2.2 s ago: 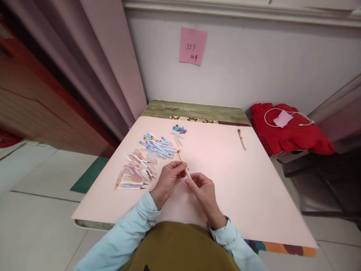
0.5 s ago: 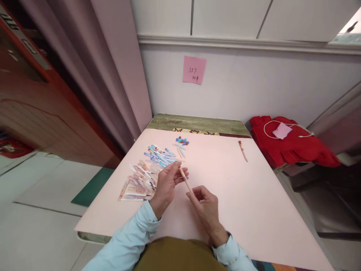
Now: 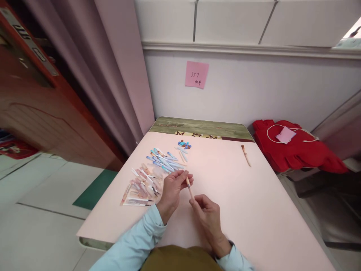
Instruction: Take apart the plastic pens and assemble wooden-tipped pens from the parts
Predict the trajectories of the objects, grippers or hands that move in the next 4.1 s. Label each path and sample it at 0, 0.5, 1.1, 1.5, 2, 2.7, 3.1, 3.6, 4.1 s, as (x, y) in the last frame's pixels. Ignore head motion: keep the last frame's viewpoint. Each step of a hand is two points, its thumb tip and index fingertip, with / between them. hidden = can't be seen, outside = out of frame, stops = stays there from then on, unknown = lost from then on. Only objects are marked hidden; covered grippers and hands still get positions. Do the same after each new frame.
peach plastic pen: (189, 187) (187, 172) (184, 166) (188, 164) (185, 169) (186, 166) (183, 163) (182, 168) (182, 174)
left hand: (189, 171)/(188, 173) (178, 160)/(184, 163) (187, 162)/(187, 165) (185, 157)/(188, 162) (181, 154)/(181, 158) (178, 157)/(182, 161) (183, 161)/(183, 163) (185, 169)/(183, 170) (178, 165)/(179, 167)
right hand: (192, 201)/(192, 204) (189, 182)/(191, 187) (186, 175)/(186, 179) (190, 174)/(191, 178) (187, 179)/(189, 183) (190, 176)/(188, 178) (196, 173)/(188, 175) (187, 178)/(188, 183) (184, 181)/(185, 184)

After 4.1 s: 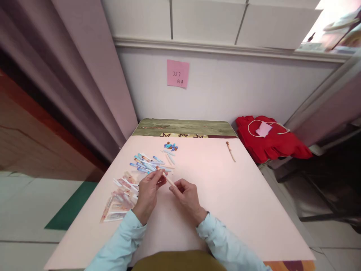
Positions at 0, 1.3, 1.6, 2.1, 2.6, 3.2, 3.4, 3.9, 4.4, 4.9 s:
peach plastic pen: (168, 180) (172, 192) (175, 192) (169, 185) (169, 182) (168, 182) (170, 183) (173, 187) stops
small brown pen topper: hidden hidden hidden hidden hidden hidden (181, 158) (179, 166) (179, 168) (176, 173)
left hand: (163, 171)/(165, 173) (174, 187)/(176, 185) (175, 184)/(182, 191) (169, 179)/(173, 178) (168, 176)/(174, 174) (167, 173)/(175, 171) (169, 174)/(175, 171) (175, 178)/(180, 174) (176, 178)/(181, 176) (174, 178)/(180, 179)
right hand: (171, 187)/(173, 189) (185, 177)/(187, 181) (176, 176)/(176, 176) (175, 163)/(175, 165) (177, 149)/(176, 149) (181, 158)/(181, 158) (182, 158)/(183, 156) (179, 164)/(180, 164) (179, 167)/(179, 166) (175, 170)/(177, 171)

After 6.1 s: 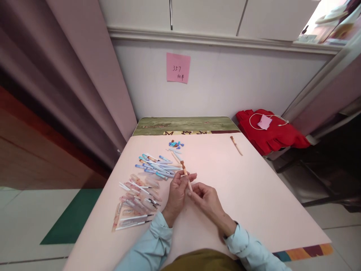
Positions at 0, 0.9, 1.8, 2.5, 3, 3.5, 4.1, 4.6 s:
peach plastic pen: (187, 178) (186, 181) (225, 146) (232, 143) (232, 143) (234, 146) stops
small brown pen topper: (182, 163) hidden (221, 135) (228, 136) stops
left hand: (188, 175)/(188, 172) (173, 172)/(182, 166) (189, 175)/(195, 176) (195, 178)/(197, 178) (196, 178)/(197, 178) (195, 178)/(198, 178) (196, 180)/(198, 181) (195, 183)/(199, 183)
right hand: (189, 193)/(189, 194) (190, 197)/(192, 200) (226, 155)/(228, 155) (235, 149)/(236, 149) (235, 147)/(236, 147) (247, 144)/(246, 145) (235, 145)/(241, 141) (193, 166)/(193, 168)

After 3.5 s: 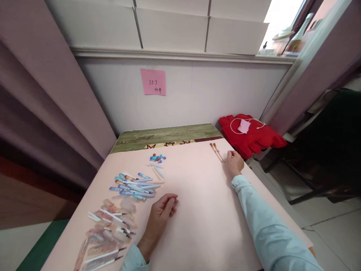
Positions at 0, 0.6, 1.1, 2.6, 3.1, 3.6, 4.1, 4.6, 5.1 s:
left hand: (174, 199)/(178, 198) (174, 202)/(178, 201) (174, 205)/(178, 204) (117, 190)/(122, 185) (174, 227)/(175, 229) (167, 239)/(172, 233) (75, 251)/(80, 243) (177, 196)/(180, 206) (188, 200)/(183, 209)
right hand: (229, 152)/(228, 153) (216, 155)/(222, 150) (172, 185)/(174, 186) (173, 186)/(173, 190) (174, 183)/(174, 188) (176, 186)/(176, 189) (176, 187)/(177, 190) (176, 186)/(176, 188) (171, 175)/(173, 176)

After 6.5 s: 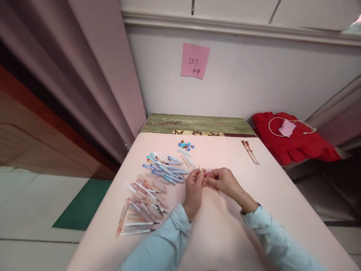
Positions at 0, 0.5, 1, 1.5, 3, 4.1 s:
peach tapered pen barrel: (200, 170) (203, 170) (205, 171) (207, 171) (207, 178) (207, 167)
white pen refill: hidden hidden (160, 148) (218, 146) (204, 167) (203, 162)
left hand: (204, 171)/(206, 172) (212, 179)/(212, 184) unknown
right hand: (206, 177)/(207, 181) (171, 154)/(170, 154) (164, 151)/(165, 151) (218, 147)/(215, 148) (208, 180)/(208, 181) (211, 170)/(211, 170)

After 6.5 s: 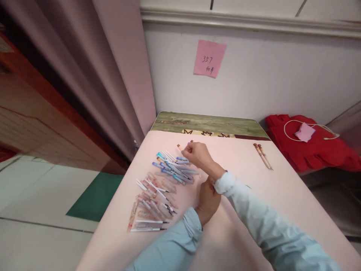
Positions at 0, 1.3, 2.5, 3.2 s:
peach upper pen barrel with orange end: (180, 148) (214, 173) (219, 173) (219, 178)
left hand: (218, 182)/(217, 185) (212, 170)/(209, 167) (213, 170)/(213, 170) (216, 172)/(216, 175)
right hand: (185, 153)/(185, 156) (219, 179)/(218, 174) (229, 179)/(227, 175) (225, 181)/(223, 174)

